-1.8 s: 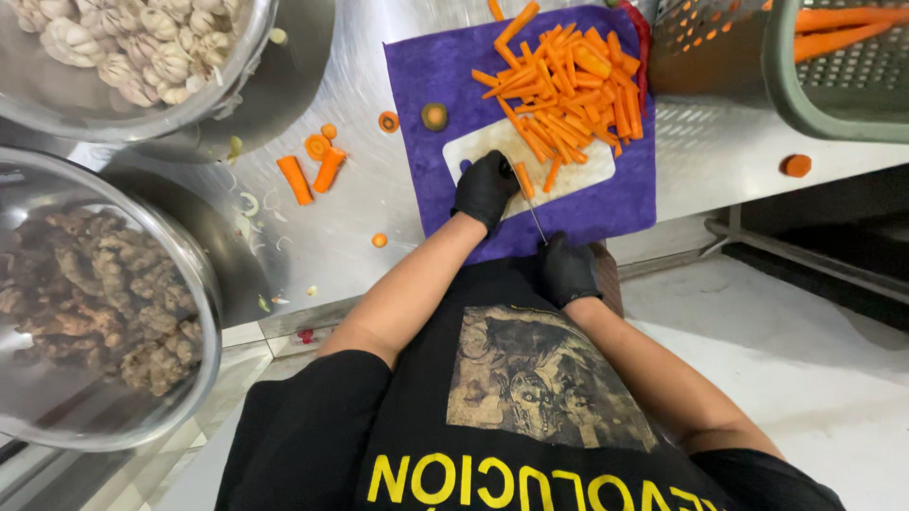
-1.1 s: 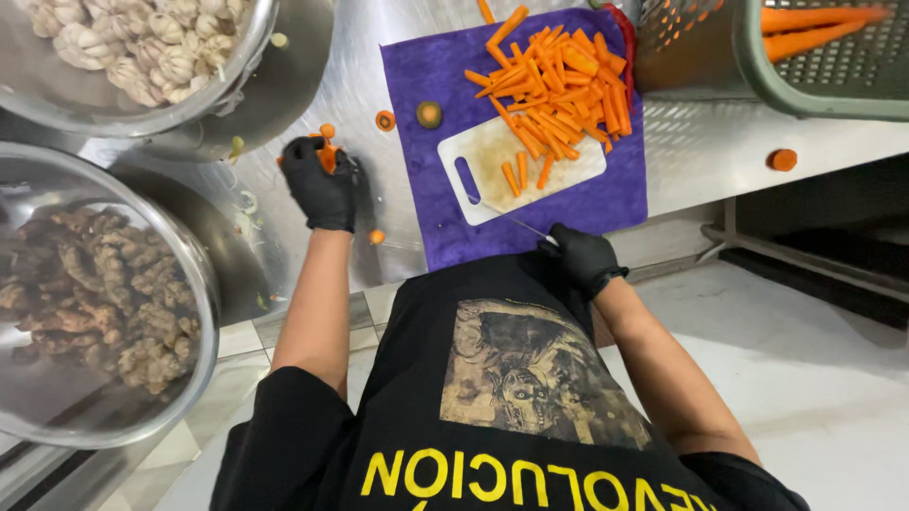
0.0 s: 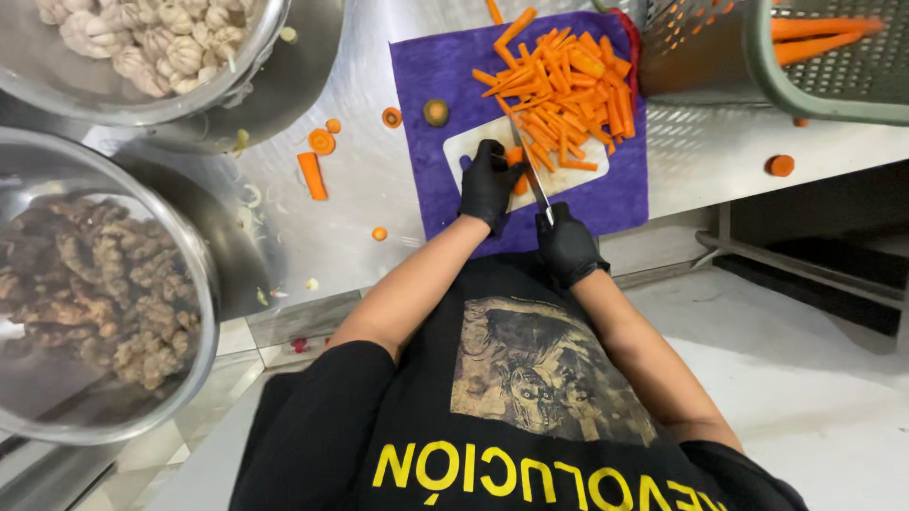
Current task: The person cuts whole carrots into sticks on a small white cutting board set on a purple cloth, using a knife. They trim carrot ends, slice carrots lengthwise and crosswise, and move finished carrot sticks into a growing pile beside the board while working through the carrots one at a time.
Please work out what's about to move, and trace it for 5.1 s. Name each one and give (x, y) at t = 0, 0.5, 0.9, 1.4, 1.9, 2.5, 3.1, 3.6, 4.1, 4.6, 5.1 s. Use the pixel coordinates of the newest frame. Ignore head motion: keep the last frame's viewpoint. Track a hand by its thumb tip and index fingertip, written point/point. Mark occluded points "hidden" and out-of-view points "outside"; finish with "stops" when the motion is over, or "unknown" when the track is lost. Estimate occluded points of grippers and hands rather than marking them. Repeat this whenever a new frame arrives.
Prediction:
kitchen knife: (534, 177) (537, 196) (533, 189) (521, 180) (523, 205) (521, 197) (521, 207) (518, 195) (508, 214) (530, 162) (524, 189)
flat carrot slice: hidden hidden hidden hidden hidden hidden hidden hidden hidden (485, 108) (500, 163)
bunch of carrot sticks: hidden hidden hidden hidden (520, 167) (520, 167) (520, 167) (520, 167) (520, 167) (537, 147) (526, 146)
left hand: (527, 164)/(504, 149) (518, 167)/(508, 146) (517, 170)/(508, 152) (507, 168)/(495, 157) (505, 169)/(490, 158) (501, 165)/(488, 155) (503, 169)/(490, 155) (511, 156)/(518, 145) (519, 150)/(523, 144) (493, 130)/(481, 123) (510, 164)/(495, 168)
right hand: (539, 215)/(552, 212) (549, 234)/(563, 230) (545, 230)/(560, 221) (528, 220)/(542, 213) (530, 243)/(546, 240) (534, 235)/(549, 227) (533, 237)/(546, 230) (520, 219)/(536, 210) (523, 232)/(534, 226) (540, 193)/(553, 196) (536, 223)/(551, 221)

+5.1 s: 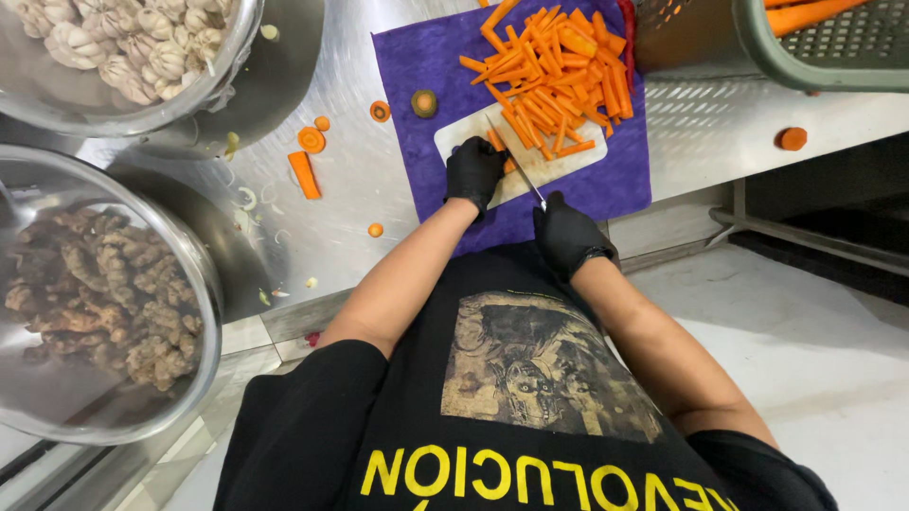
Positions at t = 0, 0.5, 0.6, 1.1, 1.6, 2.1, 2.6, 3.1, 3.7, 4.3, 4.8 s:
kitchen knife: (524, 175) (523, 185) (523, 175) (522, 179) (523, 188) (529, 157) (526, 146) (527, 179) (522, 171) (519, 177) (525, 198)
short carrot section: (304, 175) (304, 175) (304, 175) (304, 175) (304, 175) (300, 167) (472, 169) (504, 161) (506, 164) (498, 169) (498, 169)
bunch of carrot sticks: (524, 125) (524, 125) (524, 125) (524, 125) (524, 125) (527, 133) (526, 130) (515, 151) stops
left hand: (509, 149)/(494, 154) (504, 157)/(496, 157) (505, 158)/(495, 156) (508, 152)/(494, 151) (511, 160)/(503, 158) (314, 170)/(290, 157) (476, 161)/(466, 130) (507, 160)/(494, 135) (511, 164)/(499, 140) (499, 157)/(481, 148) (493, 156)/(482, 149)
right hand: (538, 209)/(553, 206) (528, 224)/(549, 206) (526, 211)/(542, 205) (531, 218)/(550, 210) (526, 237)/(552, 210) (535, 197)/(544, 198) (547, 178)/(564, 174) (540, 222)/(555, 219) (531, 213)/(552, 197) (534, 218)/(550, 206) (534, 233)/(551, 227)

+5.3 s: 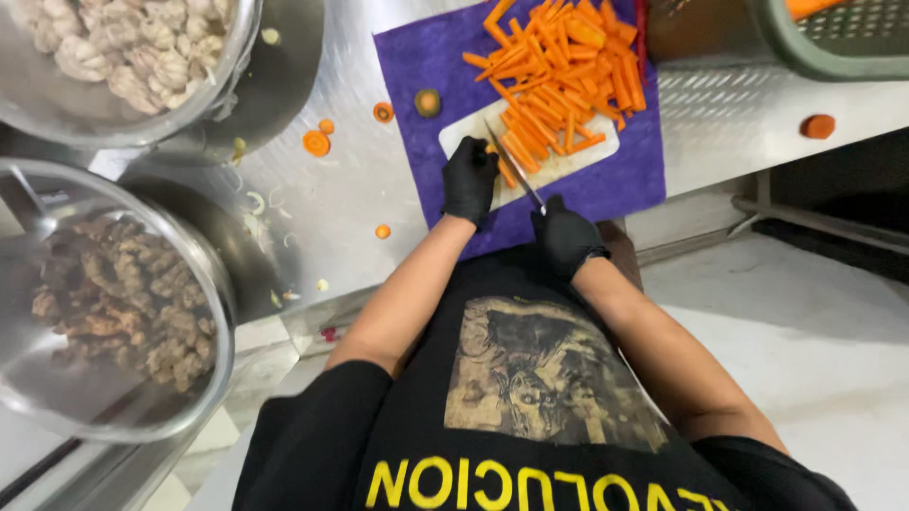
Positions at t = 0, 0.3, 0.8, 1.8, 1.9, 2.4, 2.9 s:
kitchen knife: (520, 175) (523, 186) (520, 182) (520, 217) (511, 213) (502, 204) (529, 149)
flat carrot slice: hidden hidden hidden hidden hidden (513, 142) (449, 104)
left hand: (495, 151)/(484, 141) (493, 151)/(484, 142) (492, 151)/(483, 141) (515, 140)/(521, 139) (513, 141)/(515, 141) (502, 138)/(507, 128) (455, 100)/(442, 87)
right hand: (532, 212)/(550, 203) (533, 225)/(552, 214) (535, 214)/(553, 212) (540, 254)/(543, 238) (529, 251)/(543, 237) (518, 246)/(538, 225) (547, 182)/(558, 182)

